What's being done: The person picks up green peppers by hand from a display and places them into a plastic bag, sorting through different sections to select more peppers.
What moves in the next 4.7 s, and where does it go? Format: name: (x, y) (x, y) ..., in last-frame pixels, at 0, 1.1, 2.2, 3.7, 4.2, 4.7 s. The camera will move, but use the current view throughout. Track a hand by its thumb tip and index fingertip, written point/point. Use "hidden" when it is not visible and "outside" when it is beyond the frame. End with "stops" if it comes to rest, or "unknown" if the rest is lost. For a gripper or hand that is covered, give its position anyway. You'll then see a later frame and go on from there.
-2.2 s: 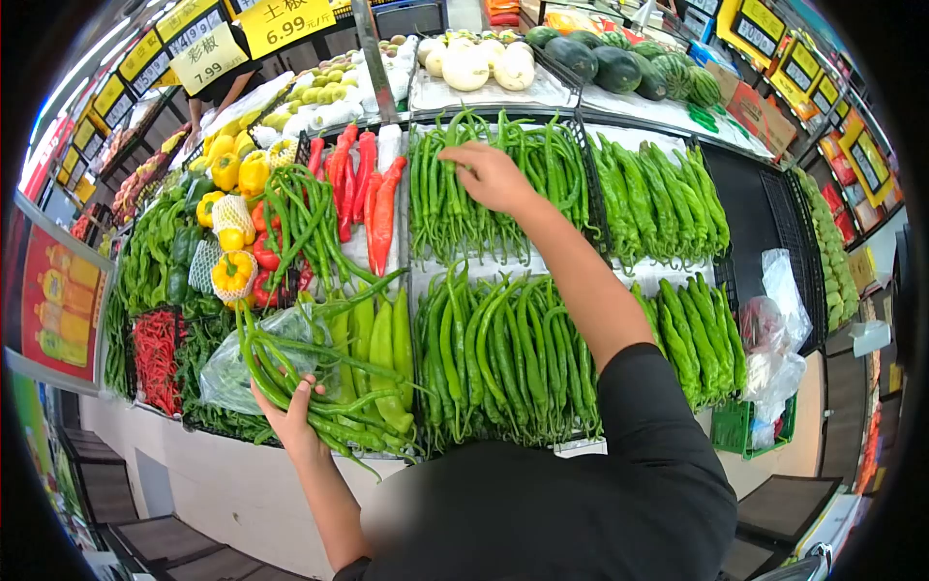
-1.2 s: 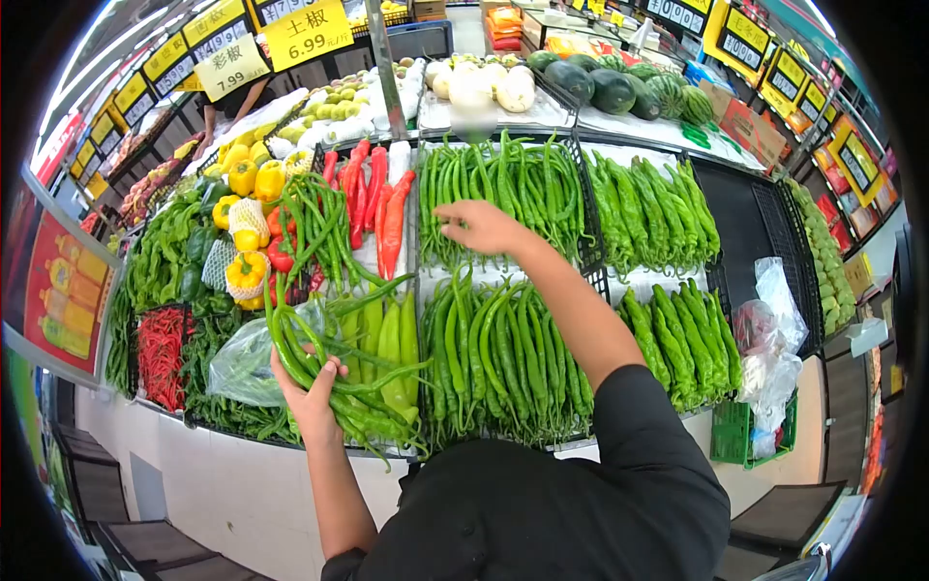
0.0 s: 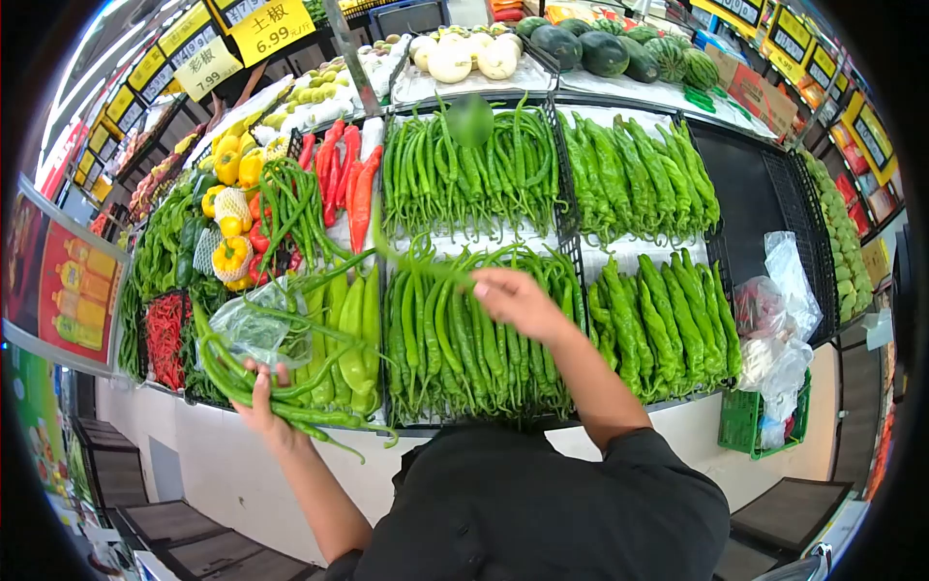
bunch of long green peppers: (261, 392) (267, 386) (343, 352) (353, 352) (381, 337) (372, 349)
long green pepper: (417, 264) (520, 141) hidden hidden hidden hidden
long green pepper: hidden hidden (406, 346) (550, 156) hidden hidden
left hand: (264, 376)/(228, 359) (280, 378)/(247, 363) (351, 324)/(316, 302) (358, 336)/(335, 324) (383, 313)/(362, 288) (362, 321)/(348, 308)
right hand: (475, 289)/(468, 294) (507, 164)/(512, 137) (484, 292)/(464, 287) (546, 158)/(560, 152) (456, 341)/(450, 326) (432, 411)/(440, 392)

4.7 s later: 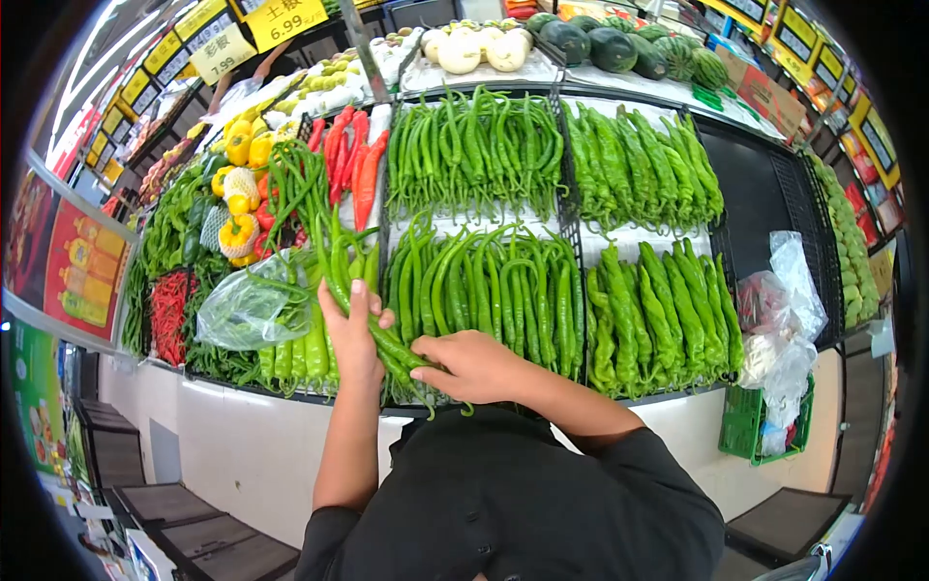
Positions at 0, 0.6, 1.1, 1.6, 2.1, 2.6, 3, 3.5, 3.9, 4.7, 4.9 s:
bunch of long green peppers: (363, 312) (342, 322) (302, 361) (316, 345) (321, 323) (334, 311) (334, 331) (313, 335) (337, 329) hidden hidden
long green pepper: (374, 327) (520, 124) (546, 119) (542, 132) hidden hidden hidden hidden hidden hidden hidden
long green pepper: hidden hidden hidden hidden hidden hidden (318, 343) (304, 334) (318, 322) (502, 285) (490, 216)
long green pepper: hidden hidden hidden hidden hidden hidden (321, 318) (304, 341) (327, 347) (681, 378) (693, 376)
left hand: (354, 282)/(343, 272) (317, 307)/(329, 296) (280, 350)/(288, 344) (299, 337)/(298, 328) (305, 315)/(299, 292) (323, 303)/(312, 271) (315, 323)/(318, 286) (316, 337)/(316, 312) (346, 350)/(342, 320) (504, 301)/(496, 261) (491, 233)/(478, 200)
right hand: (419, 378)/(429, 361) (515, 200)/(520, 193) (547, 136)/(554, 123) (539, 160)/(548, 140) (502, 166)/(499, 139) (378, 390)/(383, 359) (361, 383)/(361, 377) (339, 397)/(355, 377) (369, 412)/(384, 385) (627, 456)/(628, 435) (639, 456)/(640, 437)

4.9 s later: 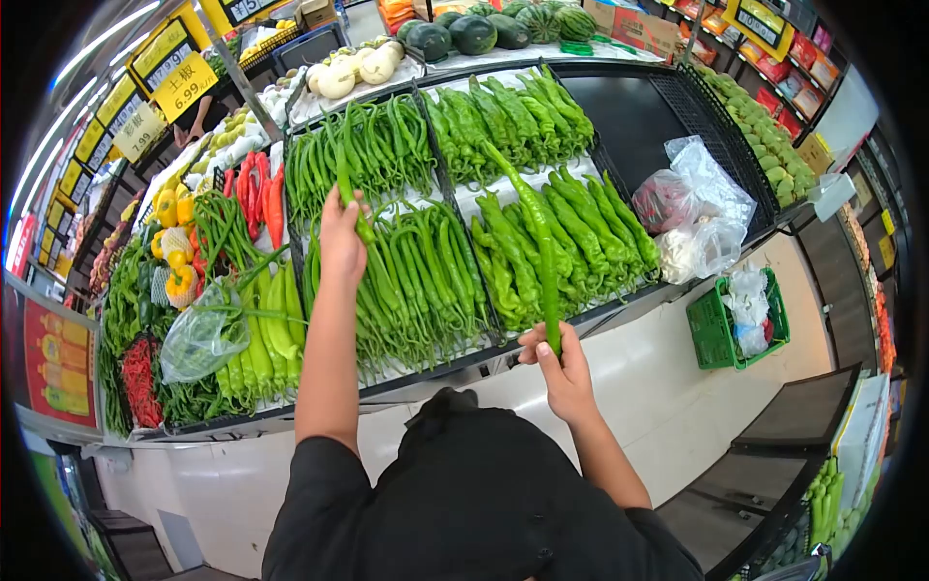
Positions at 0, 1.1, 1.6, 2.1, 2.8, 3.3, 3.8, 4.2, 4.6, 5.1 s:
long green pepper: (348, 189) (371, 119) hidden hidden hidden hidden hidden hidden hidden hidden
long green pepper: (544, 244) (461, 182) (383, 135) (366, 115) (377, 126) (378, 124) hidden hidden hidden hidden
left hand: (353, 202)/(341, 182) (391, 146)/(395, 138) (411, 188)/(414, 192) (377, 130)/(364, 141) (393, 154)/(387, 139) (387, 157)/(386, 143) (368, 145)/(365, 136) (257, 186)/(255, 177) (227, 317)/(226, 311) (204, 340)/(201, 333)
right hand: (541, 346)/(535, 328) (479, 271)/(480, 261) (404, 212)/(413, 174) (421, 285)/(431, 252) (420, 305)/(421, 286) (418, 311)/(419, 295) (417, 319)/(416, 304) (441, 335)/(438, 319) (478, 378)/(467, 361) (470, 394)/(458, 379)

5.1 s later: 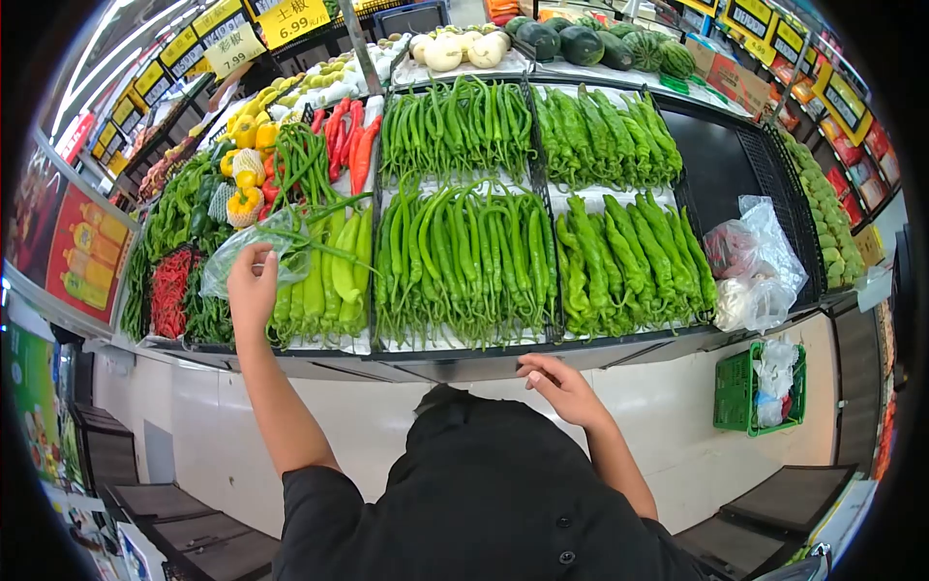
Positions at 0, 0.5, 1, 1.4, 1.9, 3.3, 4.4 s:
bunch of curved green peppers: (300, 160) (300, 160) (300, 160) (300, 160) (300, 160) (298, 140) (292, 155)
clear plastic bag: (254, 257) (258, 258) (243, 239) stops
slender dark green pepper: (331, 250) (331, 250) (312, 240) (262, 121) (283, 148) hidden hidden
left hand: (271, 256)/(269, 248) (269, 229)/(270, 220) (297, 242)/(304, 228) (262, 142)/(259, 136) (309, 170)/(287, 150) (298, 133)/(277, 112) (276, 160)/(280, 145)
right hand: (531, 377)/(522, 361) (449, 338)/(446, 326) (396, 313)/(398, 304) (373, 297)/(377, 289) (389, 293)/(393, 283) (395, 296)/(399, 287) (388, 302)/(394, 292)

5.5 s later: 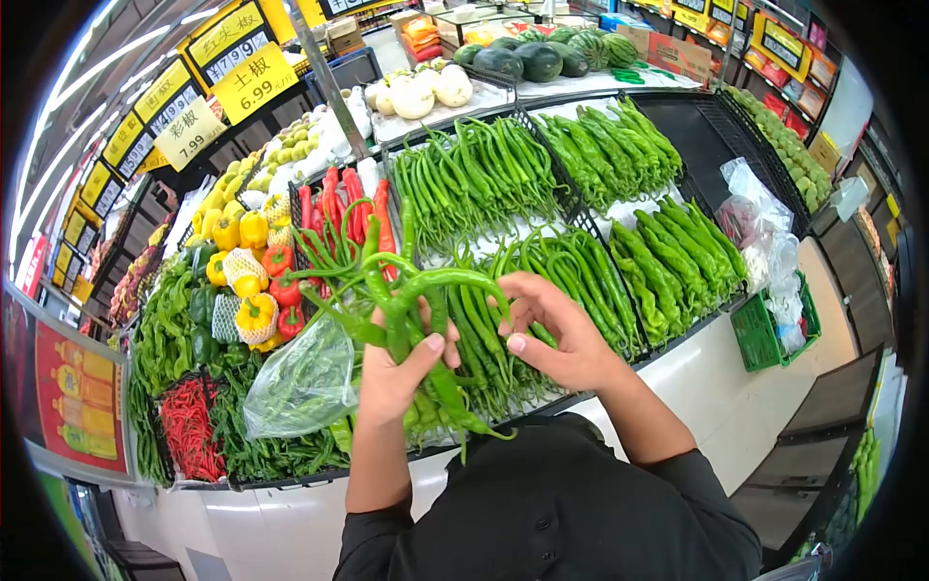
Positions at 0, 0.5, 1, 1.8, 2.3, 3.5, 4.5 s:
bunch of curved green peppers: (406, 312) (457, 316) (466, 347) (415, 373) (361, 363) (354, 341) (359, 317)
long green pepper: hidden hidden hidden (461, 308) (487, 186) (442, 161) hidden
left hand: (437, 338)/(420, 297) (481, 319)/(461, 300) (463, 343)/(450, 322) (421, 365)/(413, 340) (365, 361)/(364, 344) (361, 342)/(359, 321) (378, 316)/(365, 287)
right hand: (509, 342)/(502, 285) (527, 377)/(519, 349) (527, 372)/(500, 366) (471, 349)/(464, 336) (486, 204)/(479, 200) (445, 193)/(440, 170) (423, 390)/(427, 367)

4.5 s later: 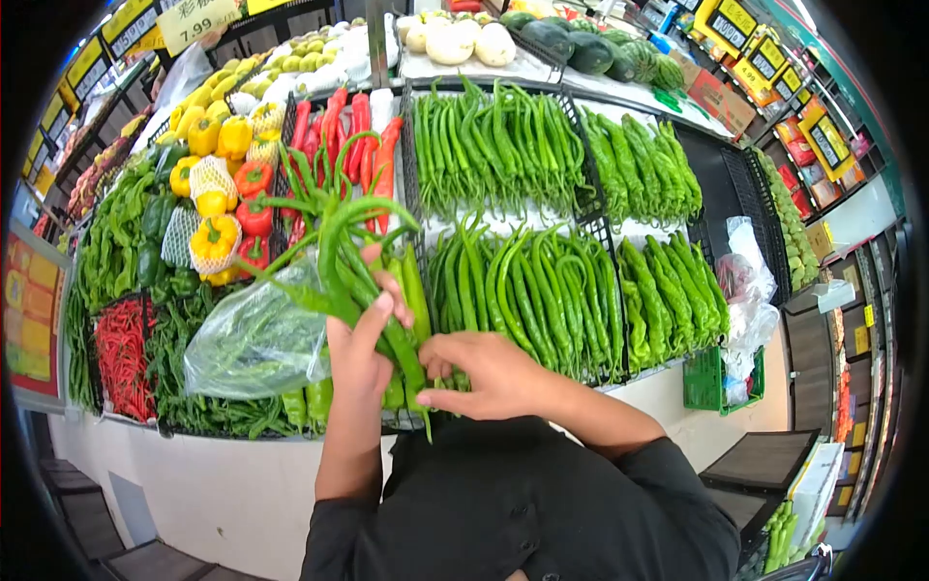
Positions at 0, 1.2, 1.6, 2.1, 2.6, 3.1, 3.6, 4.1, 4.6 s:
bunch of curved green peppers: (360, 290) (372, 292) (372, 297) (369, 300) (357, 306) (339, 301) (354, 295) (329, 312) (321, 315)
long green pepper: (399, 346) (501, 110) (486, 126) (488, 131) (484, 136) (484, 136) (484, 136) hidden hidden
long hooked green pepper: hidden hidden hidden hidden (363, 282) (353, 292) (386, 287) (488, 125) (456, 130)
left hand: (388, 298)/(373, 251) (390, 291)/(387, 264) (387, 292)/(387, 269) (387, 300)/(385, 274) (380, 310)/(377, 277) (376, 317)/(370, 273) (406, 316)/(397, 269) (365, 310)/(356, 270) (356, 315)/(349, 285)
right hand: (425, 397)/(430, 367) (511, 129)/(515, 114) (498, 164)/(502, 147) (510, 176)/(509, 160) (460, 348)/(444, 333) (465, 360)/(449, 342) (419, 375)/(427, 356) (466, 222)/(478, 226) (441, 170)/(453, 170)

